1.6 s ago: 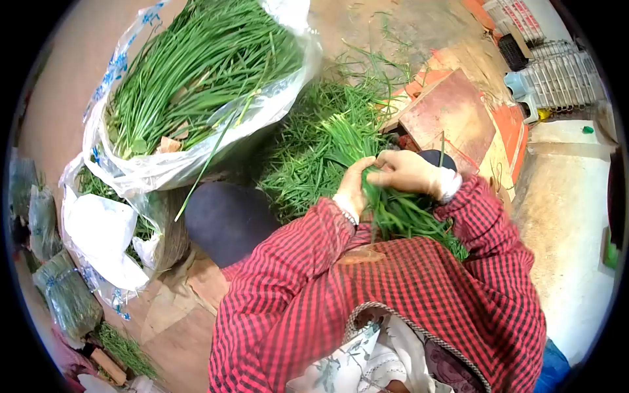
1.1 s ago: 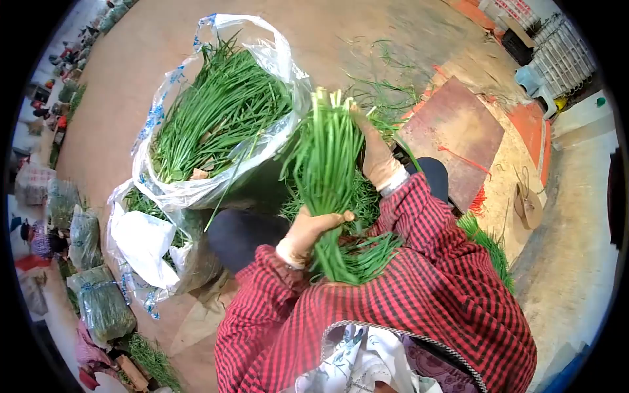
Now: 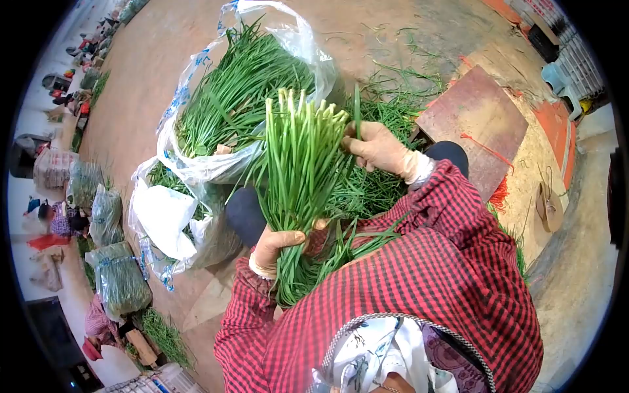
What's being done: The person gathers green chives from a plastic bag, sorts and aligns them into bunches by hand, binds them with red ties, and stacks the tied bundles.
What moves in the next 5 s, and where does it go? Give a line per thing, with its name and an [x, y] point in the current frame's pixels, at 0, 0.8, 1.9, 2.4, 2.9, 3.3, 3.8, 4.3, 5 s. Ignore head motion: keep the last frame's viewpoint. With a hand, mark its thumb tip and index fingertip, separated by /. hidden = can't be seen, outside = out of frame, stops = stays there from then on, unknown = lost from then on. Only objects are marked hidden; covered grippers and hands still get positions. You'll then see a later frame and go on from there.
bunch of green chives: [297, 187] [296, 190] [287, 203] [317, 225] [322, 211] [333, 213] [315, 207] [317, 225] [315, 226]
left hand: [303, 232]/[313, 208] [296, 226]/[316, 217] [285, 249]/[284, 214] [316, 256]/[321, 224] [306, 256]/[310, 220] [308, 250]/[315, 210] [278, 230]/[301, 196] [288, 235]/[311, 215] [277, 234]/[296, 219]
right hand: [341, 141]/[340, 142] [344, 166]/[332, 128] [382, 114]/[381, 120] [315, 204]/[311, 195] [385, 111]/[389, 107] [345, 145]/[344, 139] [333, 187]/[339, 156] [340, 190]/[351, 195] [457, 117]/[440, 123]

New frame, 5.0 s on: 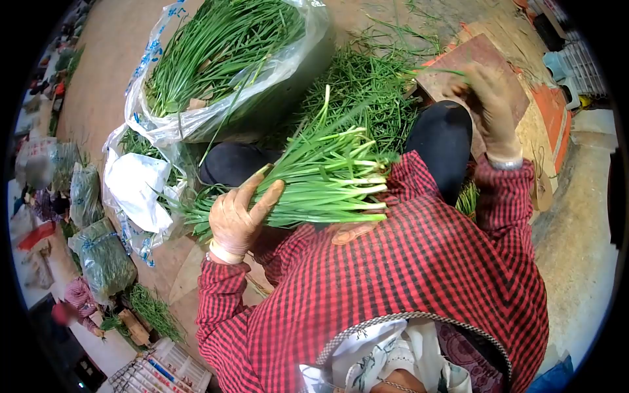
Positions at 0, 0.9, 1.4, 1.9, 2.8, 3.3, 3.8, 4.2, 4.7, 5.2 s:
bunch of green chives: [305, 189] [307, 188] [303, 192] [295, 169] [315, 174] [307, 166] [294, 155] [303, 151] [302, 145] [306, 141]
left hand: [259, 198]/[282, 180] [259, 200]/[278, 181] [261, 211]/[278, 178] [272, 210]/[274, 179] [286, 215]/[288, 185] [290, 208]/[294, 173] [285, 213]/[286, 175] [298, 207]/[301, 173] [306, 202]/[299, 166] [310, 203]/[303, 161]
right hand: [482, 77]/[461, 80] [389, 148]/[373, 122] [369, 165]/[368, 161] [333, 120]/[324, 100] [353, 133]/[347, 127] [330, 169]/[324, 148] [442, 50]/[430, 51] [371, 81]/[363, 82] [355, 102]/[365, 79] [351, 114]/[343, 96]

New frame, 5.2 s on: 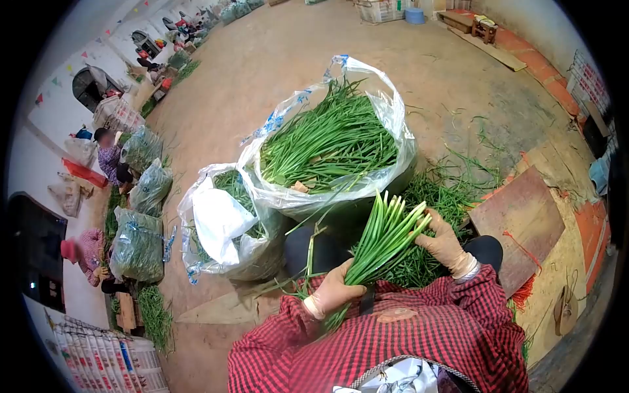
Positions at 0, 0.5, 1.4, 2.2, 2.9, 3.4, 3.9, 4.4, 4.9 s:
bunch of green chives: [377, 248] [377, 259] [365, 245] [370, 238] [440, 205] [455, 211] [462, 222] [447, 226] [440, 235]
left hand: [365, 290]/[370, 261] [356, 298]/[361, 266] [353, 277]/[365, 258] [373, 269]/[371, 244] [442, 215]/[431, 195] [405, 246]/[427, 232] [409, 222]/[411, 199] [412, 209]/[405, 190] [396, 225]/[402, 220]
right hand: [413, 237]/[411, 223] [426, 253]/[415, 240] [414, 221]/[419, 196] [409, 247]/[407, 243] [422, 218]/[433, 198] [443, 217]/[444, 205] [467, 235]/[448, 219] [441, 250]/[430, 232] [435, 261]/[425, 246]

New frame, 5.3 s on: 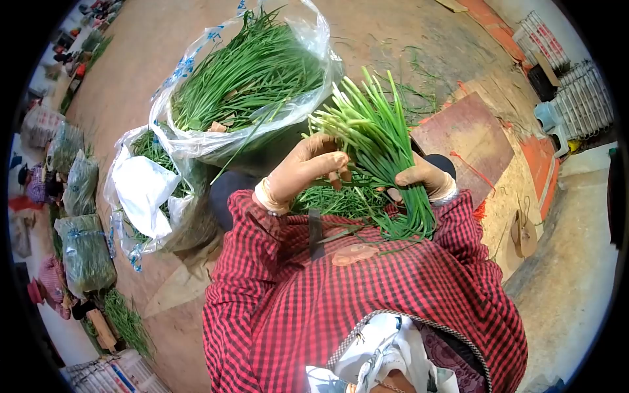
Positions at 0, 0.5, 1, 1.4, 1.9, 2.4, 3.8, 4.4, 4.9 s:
bunch of green chives: [388, 152] [384, 154] [395, 156] [395, 154] [394, 157] [408, 150] [361, 162] [359, 176] [361, 180]
left hand: [341, 147]/[348, 153] [343, 148]/[345, 147] [238, 108]/[242, 107] [282, 128]/[285, 121] [336, 131]/[335, 134] [263, 129]/[278, 134] [328, 129]/[331, 97] [347, 127]/[350, 103] [352, 130]/[350, 107]
right hand: [398, 182]/[369, 158] [394, 180]/[372, 171] [396, 183]/[382, 175] [411, 176]/[386, 164] [398, 185]/[376, 166] [424, 172]/[395, 156] [366, 157]/[359, 137] [357, 114]/[354, 96] [322, 117]/[311, 112]

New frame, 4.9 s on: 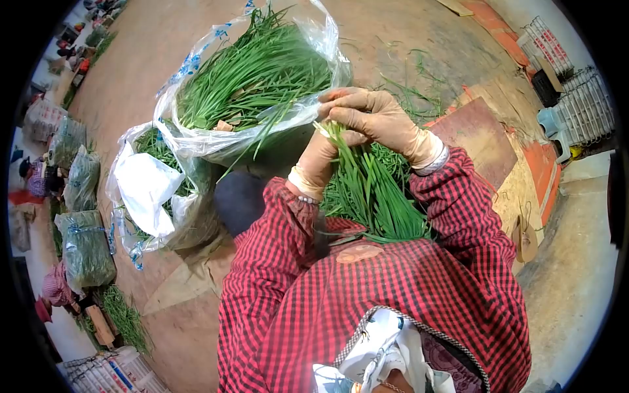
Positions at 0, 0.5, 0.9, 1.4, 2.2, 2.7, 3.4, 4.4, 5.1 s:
bunch of green chives: [371, 185] [368, 179] [356, 191] [338, 150] [312, 137] [306, 180] [260, 210] [252, 199] [363, 156]
left hand: [364, 134]/[361, 111] [325, 113]/[347, 107] [325, 122]/[337, 123] [315, 101]/[320, 107] [274, 75]/[282, 77] [199, 125]/[208, 110] [125, 213]/[123, 208] [131, 194]/[134, 179] [359, 149]/[349, 115]
right hand: [334, 120]/[323, 115] [378, 95]/[362, 92] [328, 159]/[335, 121] [326, 181]/[325, 163] [306, 178]/[324, 99] [380, 155]/[374, 136] [399, 161]/[400, 154] [374, 190]/[377, 186] [354, 174]/[345, 157]

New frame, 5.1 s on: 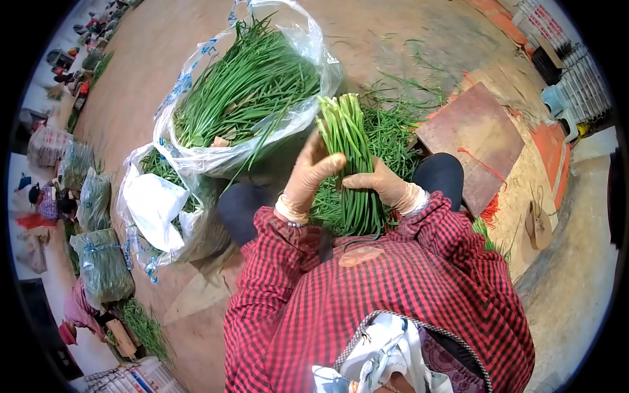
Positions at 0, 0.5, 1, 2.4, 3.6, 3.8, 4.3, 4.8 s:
bunch of green chives: [354, 162] [339, 163] [399, 138] [429, 156] [555, 203] [507, 209] [479, 165] [479, 151]
red tie: [483, 165] [483, 165] [483, 165] [483, 165] [483, 165] [483, 165] [483, 165] [458, 141]
left hand: [344, 158]/[336, 122] [352, 154]/[347, 135] [401, 156]/[377, 97] [445, 119]/[432, 111] [410, 106]/[409, 98] [454, 140]/[455, 130] [455, 148]/[448, 137] [448, 146]/[443, 142]
right hand: [346, 181]/[336, 164] [355, 169]/[349, 144] [385, 122]/[378, 110] [419, 131]/[425, 108] [579, 170]/[576, 151] [511, 179]/[510, 172] [470, 137]/[471, 131] [469, 123]/[473, 117]

